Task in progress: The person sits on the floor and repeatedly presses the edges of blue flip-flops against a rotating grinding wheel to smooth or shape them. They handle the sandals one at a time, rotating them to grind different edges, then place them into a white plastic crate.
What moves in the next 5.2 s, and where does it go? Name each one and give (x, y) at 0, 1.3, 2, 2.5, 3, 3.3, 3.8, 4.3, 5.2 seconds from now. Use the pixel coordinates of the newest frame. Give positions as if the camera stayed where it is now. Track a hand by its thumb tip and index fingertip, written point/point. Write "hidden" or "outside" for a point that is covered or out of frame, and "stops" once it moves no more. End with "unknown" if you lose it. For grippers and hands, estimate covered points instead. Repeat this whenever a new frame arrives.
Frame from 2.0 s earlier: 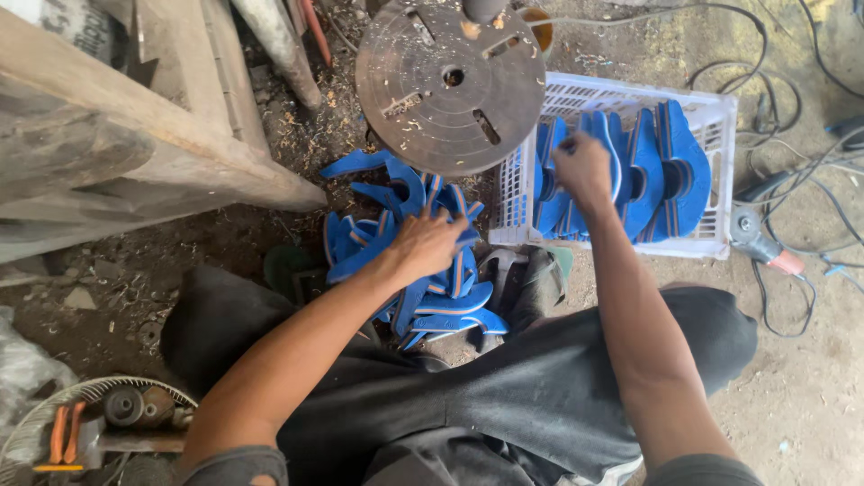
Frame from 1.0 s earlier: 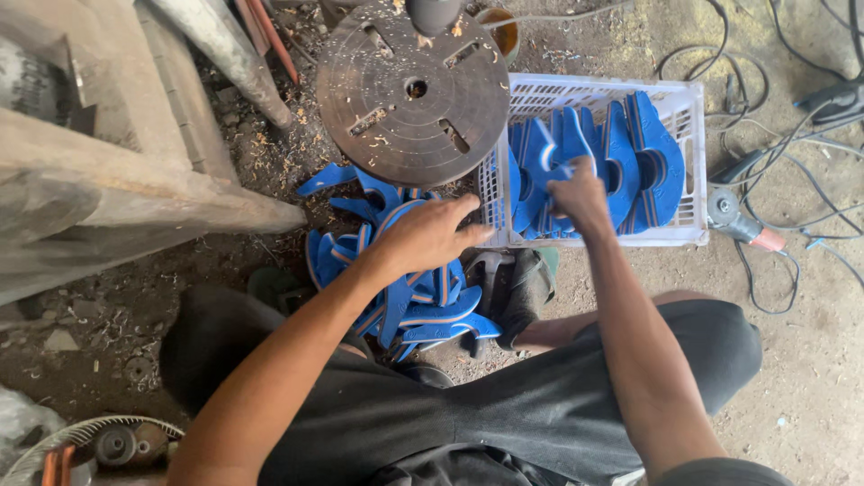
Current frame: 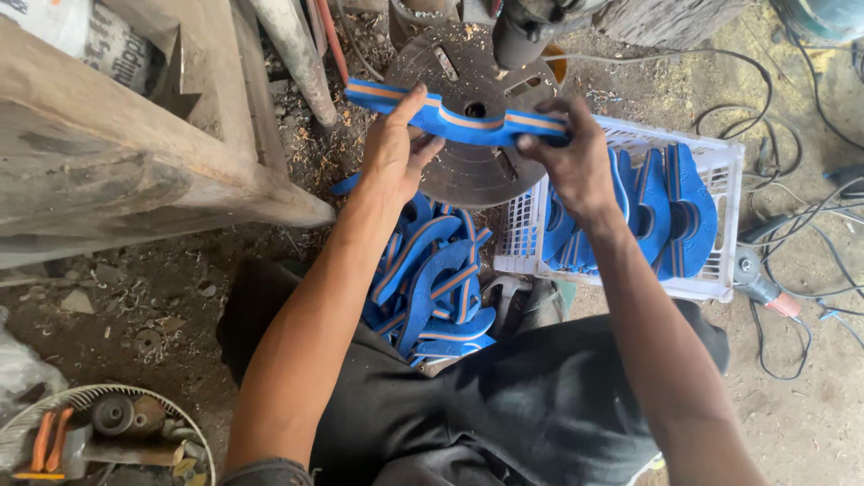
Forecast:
blue notched foam piece with orange stripe: (459, 124) (466, 104) (464, 103) (463, 103) (465, 101) (465, 98) (465, 95) (460, 90) (419, 97)
left hand: (415, 87)/(425, 99) (417, 74)/(415, 74) (414, 76)/(413, 73) (413, 73)/(414, 74) (413, 67)/(417, 69) (412, 65)/(414, 63) (415, 56)/(413, 60) (428, 60)/(423, 57) (387, 65)/(387, 66)
right hand: (520, 147)/(540, 115) (538, 106)/(540, 97) (539, 107)/(540, 97) (541, 108)/(545, 96) (546, 105)/(547, 94) (548, 103)/(547, 89) (546, 106)/(559, 82) (540, 105)/(550, 88) (514, 106)/(505, 96)

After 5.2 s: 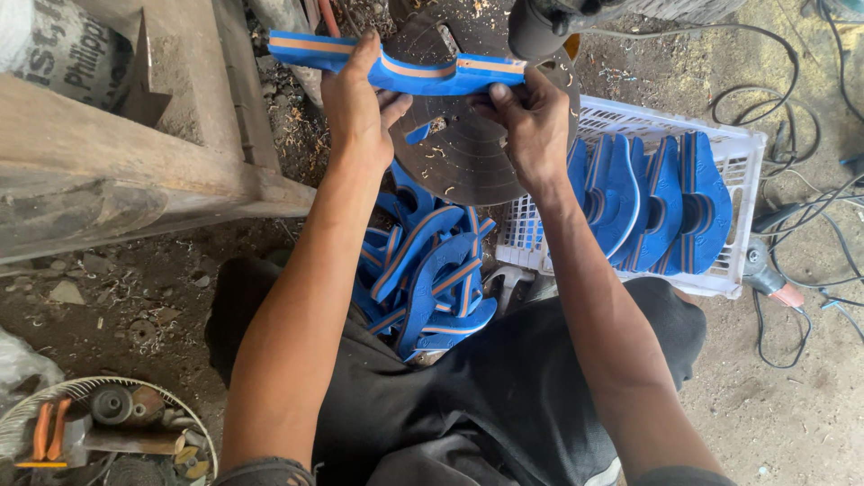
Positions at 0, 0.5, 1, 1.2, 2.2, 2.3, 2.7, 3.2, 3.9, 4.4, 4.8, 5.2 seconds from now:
blue notched foam piece with orange stripe: (401, 74) (399, 73) (400, 73) (401, 73) (397, 69) (397, 70) (396, 65) (388, 78) (443, 187) (475, 95) (465, 77) (468, 75)
left hand: (369, 39)/(370, 39) (364, 38)/(375, 38) (364, 42)/(372, 35) (363, 41)/(369, 32) (356, 26)/(366, 28) (357, 26)/(365, 31) (359, 23)/(351, 27) (359, 38)/(323, 26) (486, 131)/(487, 141) (399, 40)/(411, 53) stops
right hand: (496, 84)/(488, 73) (496, 80)/(488, 68) (497, 80)/(490, 66) (499, 80)/(492, 67) (502, 77)/(500, 80) (502, 78)/(497, 72) (500, 75)/(506, 59) (472, 94)/(481, 77) (513, 130)/(505, 84) (555, 81)/(568, 70) (531, 82)/(562, 58) (535, 78)/(563, 56)

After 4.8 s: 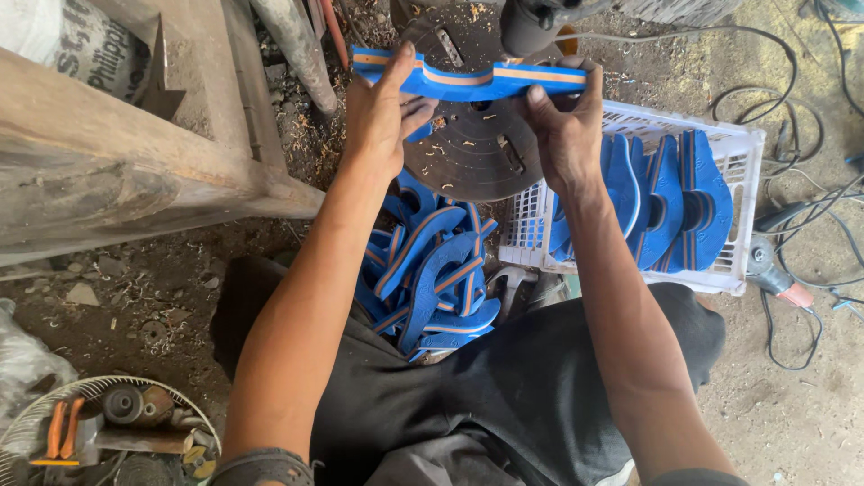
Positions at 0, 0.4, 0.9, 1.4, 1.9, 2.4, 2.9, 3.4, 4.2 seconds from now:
blue notched foam piece with orange stripe: (468, 84) (471, 82) (472, 80) (473, 80) (473, 82) (476, 81) (476, 81) (466, 91) (413, 79)
left hand: (407, 50)/(410, 60) (408, 47)/(415, 58) (409, 46)/(418, 53) (408, 47)/(412, 50) (407, 46)/(408, 45) (410, 46)/(413, 43) (408, 43)/(409, 41) (407, 47)/(398, 50) (351, 42)/(336, 42)
right hand: (532, 88)/(563, 64) (536, 84)/(564, 62) (539, 81)/(567, 60) (538, 84)/(569, 60) (541, 84)/(572, 66) (544, 80)/(576, 64) (545, 80)/(578, 64) (527, 95)/(555, 82) (504, 81)/(500, 70)

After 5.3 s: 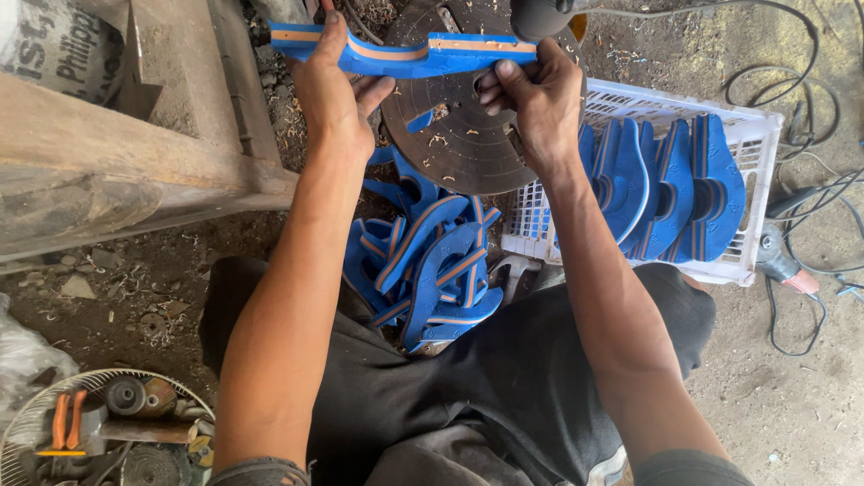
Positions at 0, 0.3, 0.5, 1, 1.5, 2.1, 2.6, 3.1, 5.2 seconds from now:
blue notched foam piece with orange stripe: (402, 59) (402, 59) (402, 57) (402, 54) (402, 53) (400, 53) (403, 70) (415, 103) (424, 227)
left hand: (331, 23)/(319, 17) (330, 22)/(324, 17) (328, 19)/(313, 17) (325, 18)/(292, 18) (325, 15)/(297, 13) (329, 12)/(313, 14) (350, 16)/(303, 12) (409, 85)/(360, 35) outside/(609, 467)
right hand: (503, 59)/(504, 54) (503, 60)/(504, 52) (504, 60)/(505, 51) (507, 56)/(507, 47) (508, 54)/(508, 43) (505, 61)/(511, 28) (474, 94)/(500, 70) (580, 99)/(562, 118) (646, 142)/(651, 125)

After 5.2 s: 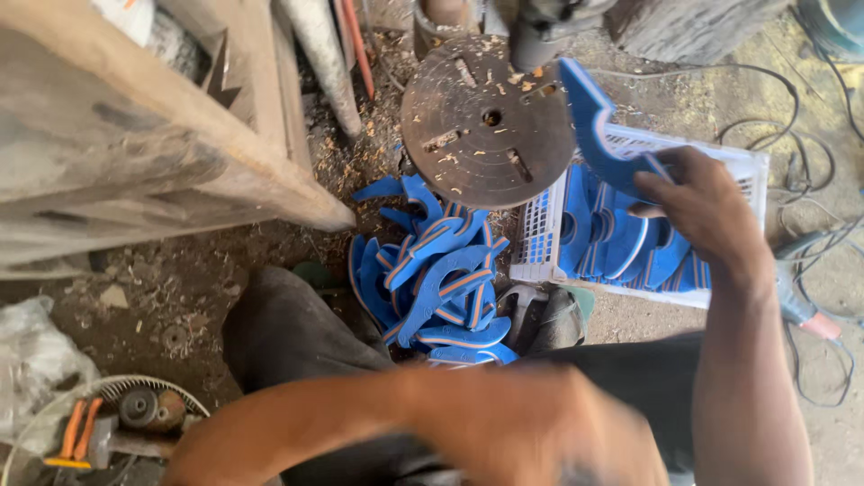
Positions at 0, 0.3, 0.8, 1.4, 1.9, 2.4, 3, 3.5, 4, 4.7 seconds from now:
blue notched foam piece with orange stripe: (607, 149) (508, 142) (472, 117) (467, 108) stops
left hand: (606, 476)/(609, 456) (481, 121)/(467, 141) (427, 84)/(444, 98) (425, 76)/(441, 88) (424, 74)/(442, 88) (422, 75)/(440, 86) (422, 72)/(438, 80) (423, 73)/(433, 71) (422, 68)/(435, 73) (423, 67)/(439, 79)
right hand: (640, 177)/(645, 164) (562, 174)/(565, 153) (537, 120)/(549, 104) (536, 111)/(541, 94) (535, 111)/(540, 94) (537, 112)/(542, 93) (538, 110)/(545, 91) (539, 109)/(547, 89) (542, 109)/(551, 88) (541, 116)/(548, 96)

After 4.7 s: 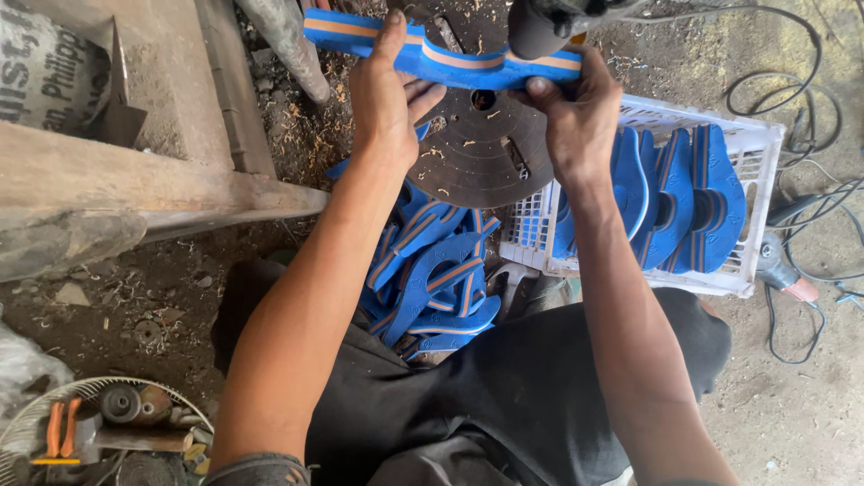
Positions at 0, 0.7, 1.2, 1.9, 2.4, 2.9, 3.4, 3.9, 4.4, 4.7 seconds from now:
blue notched foam piece with orange stripe: (448, 66) (433, 75) (406, 73) (397, 71) (396, 69) (396, 66) stops
left hand: (392, 23)/(412, 33) (417, 48)/(393, 36) (365, 37)/(360, 38) (350, 35)/(359, 38) (350, 34)/(365, 37) (346, 22)/(367, 29) (344, 16)/(356, 19) (342, 10)/(353, 16) (348, 19)/(343, 18) (350, 23)/(333, 18)
right hand: (531, 83)/(540, 58) (509, 77)/(524, 72) (495, 86)/(498, 68) (494, 77)/(493, 67) (498, 76)/(496, 72) (501, 76)/(499, 73) (504, 73)/(503, 70) (504, 73)/(504, 70) (491, 81)/(490, 71) (487, 87)/(487, 73)

